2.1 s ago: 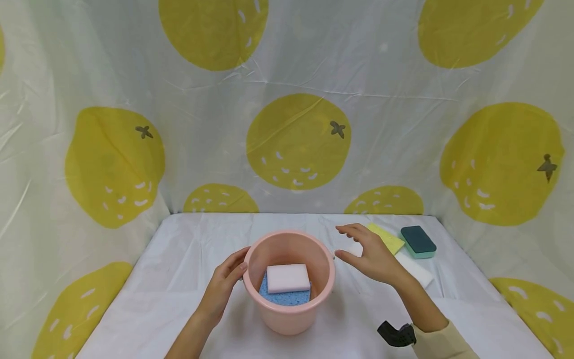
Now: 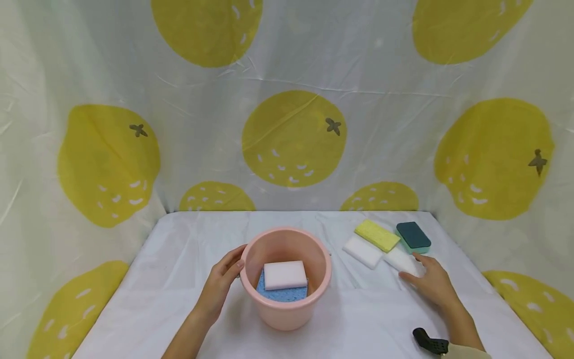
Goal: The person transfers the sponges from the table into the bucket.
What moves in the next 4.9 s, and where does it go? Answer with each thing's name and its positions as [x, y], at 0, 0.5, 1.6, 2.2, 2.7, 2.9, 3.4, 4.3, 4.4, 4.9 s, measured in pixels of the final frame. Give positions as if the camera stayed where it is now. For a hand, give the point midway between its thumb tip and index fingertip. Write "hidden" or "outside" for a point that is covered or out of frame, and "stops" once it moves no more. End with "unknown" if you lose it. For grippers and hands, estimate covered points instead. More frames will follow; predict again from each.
white foam sponge: [404, 263] [402, 263] [405, 251] [391, 245] [383, 243] [377, 240] [364, 235] [330, 231] [325, 233] [303, 240]
right hand: [413, 264] [414, 266] [413, 256] [399, 248] [390, 245] [384, 243] [372, 237] [334, 234] [329, 235] [307, 243]

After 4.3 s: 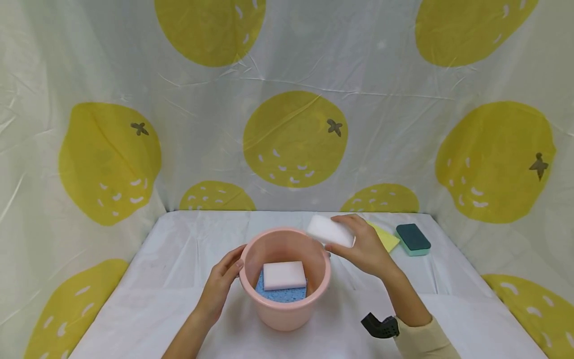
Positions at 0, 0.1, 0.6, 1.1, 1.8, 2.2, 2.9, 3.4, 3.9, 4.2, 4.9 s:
white foam sponge: [330, 232] [325, 233] [303, 240] [290, 244] [283, 276] stops
right hand: [334, 234] [329, 235] [307, 244] [293, 248] [289, 249] [295, 247] [312, 244] [335, 240] [360, 243] [370, 245] [386, 244]

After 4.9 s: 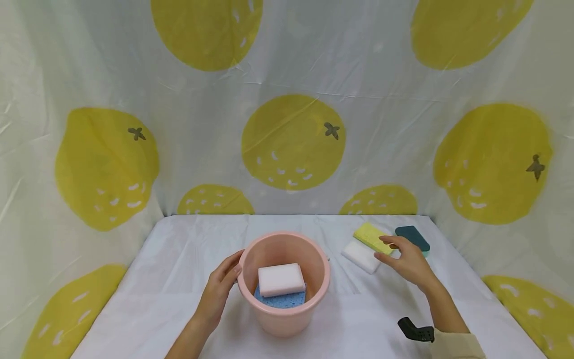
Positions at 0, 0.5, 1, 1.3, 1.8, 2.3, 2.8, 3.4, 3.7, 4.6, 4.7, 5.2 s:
green scouring sponge: [413, 239] [413, 239] [413, 239] [411, 241] [413, 242] [412, 242] [411, 238] [396, 229] [384, 224] [364, 215] [362, 214] [340, 216]
right hand: [384, 247] [403, 240] [425, 244] [424, 247] [427, 246] [427, 244] [426, 242] [409, 234] [397, 229] [378, 219] [374, 219] [353, 220]

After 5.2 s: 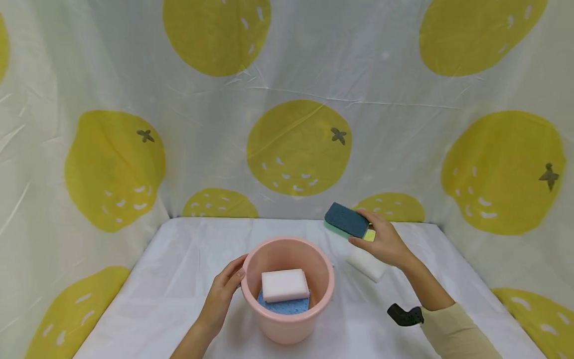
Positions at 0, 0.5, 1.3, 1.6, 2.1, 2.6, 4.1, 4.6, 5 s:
green scouring sponge: [346, 221] [323, 231] [291, 252] [289, 253] [284, 259] [290, 274] stops
right hand: [359, 225] [337, 234] [303, 254] [301, 254] [294, 261] [300, 257] [342, 244] [357, 241] [370, 242]

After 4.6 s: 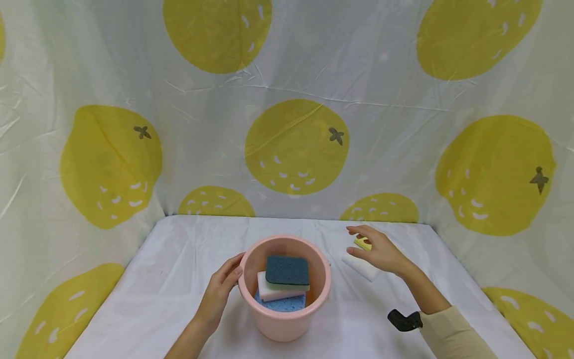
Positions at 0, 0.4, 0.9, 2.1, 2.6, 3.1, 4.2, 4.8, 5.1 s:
yellow sponge: [364, 242] [364, 242] [364, 242] [376, 246] [377, 248] [383, 240] [365, 228] [348, 224] [339, 224]
right hand: [353, 240] [366, 241] [379, 242] [389, 250] [389, 251] [395, 246] [375, 233] [360, 229] [348, 229]

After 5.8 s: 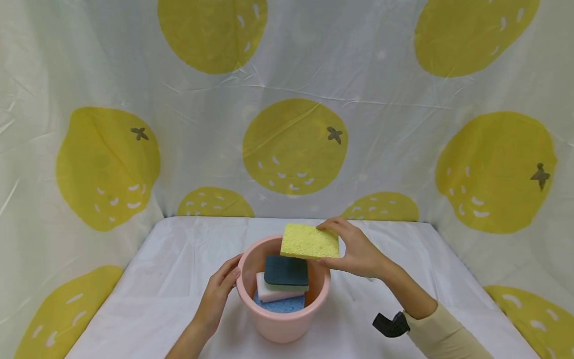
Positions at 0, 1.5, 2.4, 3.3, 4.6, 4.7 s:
yellow sponge: [309, 242] [283, 287] [284, 304] stops
right hand: [323, 247] [293, 275] [315, 258] [344, 252] [373, 255] [374, 256]

